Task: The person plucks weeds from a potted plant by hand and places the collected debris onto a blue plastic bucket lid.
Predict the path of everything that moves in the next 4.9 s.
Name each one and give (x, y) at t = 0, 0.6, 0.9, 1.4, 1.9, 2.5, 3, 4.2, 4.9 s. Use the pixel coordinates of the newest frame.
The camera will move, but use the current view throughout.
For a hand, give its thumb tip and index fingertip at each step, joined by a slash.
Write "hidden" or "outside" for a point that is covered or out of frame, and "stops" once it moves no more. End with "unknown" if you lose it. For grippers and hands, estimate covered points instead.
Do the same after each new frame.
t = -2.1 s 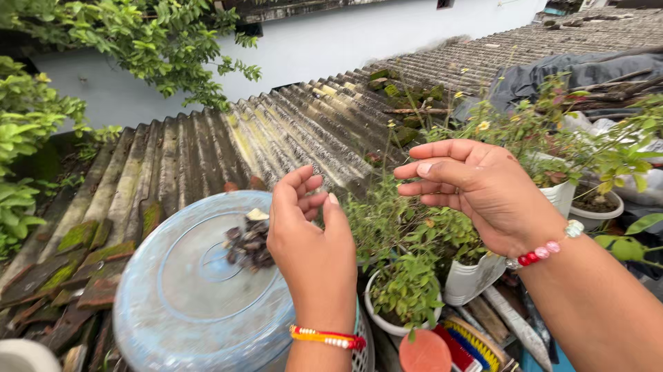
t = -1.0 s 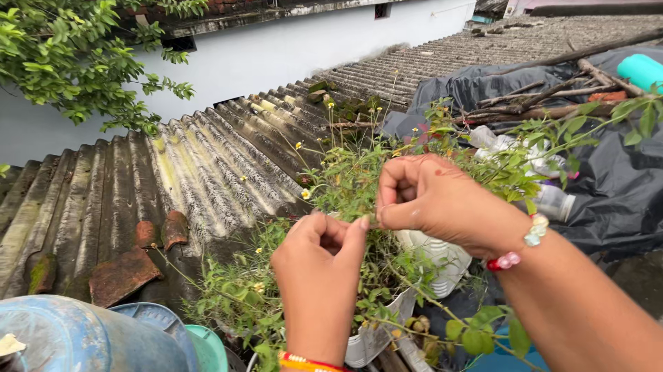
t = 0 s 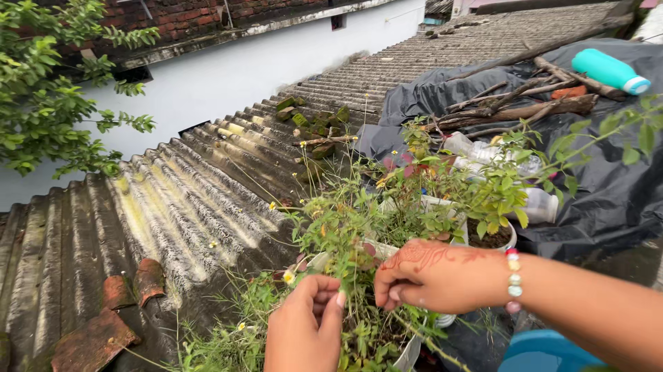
left hand: (342, 290)/(335, 283) (340, 317)/(339, 302) (338, 318)/(342, 291) (306, 309)/(316, 303) (302, 302)/(304, 291) (289, 280)/(296, 275) (311, 292)/(312, 291) (355, 315)/(355, 295) (358, 322)/(363, 291)
right hand: (397, 298)/(386, 304) (373, 301)/(363, 303) (364, 309)/(350, 312) (364, 316)/(349, 312) (369, 273)/(362, 278) (330, 283)/(316, 282) (369, 278)/(351, 283) (380, 325)/(376, 331) (357, 344)/(342, 345)

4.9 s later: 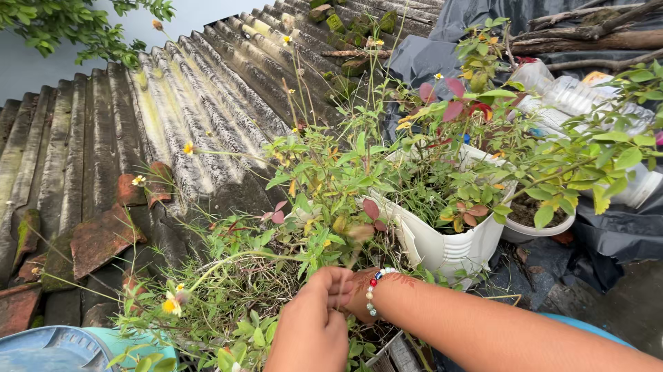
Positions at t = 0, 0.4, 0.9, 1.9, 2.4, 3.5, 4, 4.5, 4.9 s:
thin dry weed stems: hidden hidden hidden hidden hidden (349, 252) (168, 282) outside outside
left hand: (331, 313)/(347, 273) (328, 314)/(346, 274) (338, 303)/(341, 270) (336, 303)/(347, 264) (327, 310)/(336, 274) (306, 304)/(315, 259) (207, 295)/(209, 260) outside outside
right hand: (342, 310)/(325, 307) (338, 305)/(322, 295) (337, 283)/(332, 288) (354, 277)/(349, 265) (356, 318)/(339, 306) (360, 248)/(333, 244) (86, 279)/(85, 278) outside outside

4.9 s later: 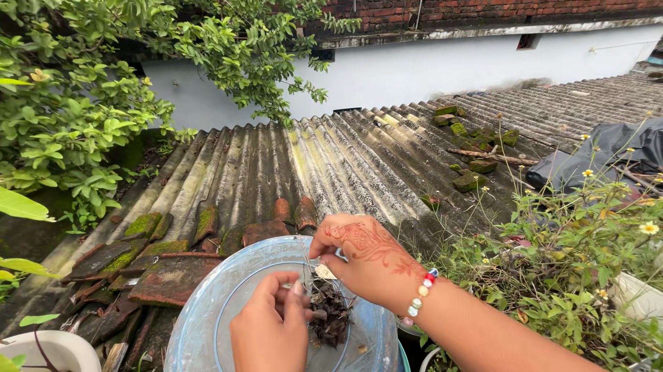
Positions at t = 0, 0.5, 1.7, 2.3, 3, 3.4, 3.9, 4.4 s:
left hand: (299, 288)/(291, 275) (325, 277)/(305, 252) (612, 265)/(594, 263) outside (604, 337)/(606, 332) (564, 332)/(558, 332) (539, 347)/(536, 347) (559, 351)/(549, 345)
right hand: (322, 263)/(320, 257) (349, 291)/(331, 262) outside outside outside outside/(656, 329) (642, 337)/(630, 332) (635, 334)/(623, 331)

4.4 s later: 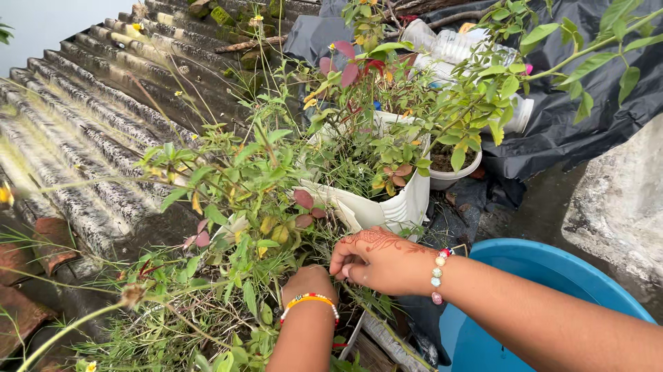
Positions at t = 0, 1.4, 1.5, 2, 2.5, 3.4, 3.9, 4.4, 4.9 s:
left hand: (324, 290)/(320, 283) (338, 315)/(325, 294) (326, 302)/(321, 288) (313, 271)/(310, 268) (327, 325)/(299, 304) unknown
right hand: (346, 273)/(339, 272) (359, 272)/(348, 272) (359, 271)/(349, 271) (361, 261)/(352, 265) (360, 312)/(335, 291) unknown

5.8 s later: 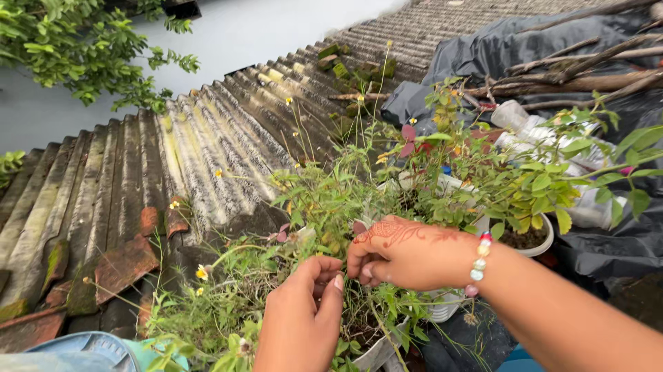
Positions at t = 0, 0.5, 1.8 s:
left hand: (340, 277)/(336, 263) (319, 339)/(328, 314) (318, 322)/(315, 305)
right hand: (369, 273)/(359, 274) (345, 320)/(338, 323) (335, 312)/(329, 309)

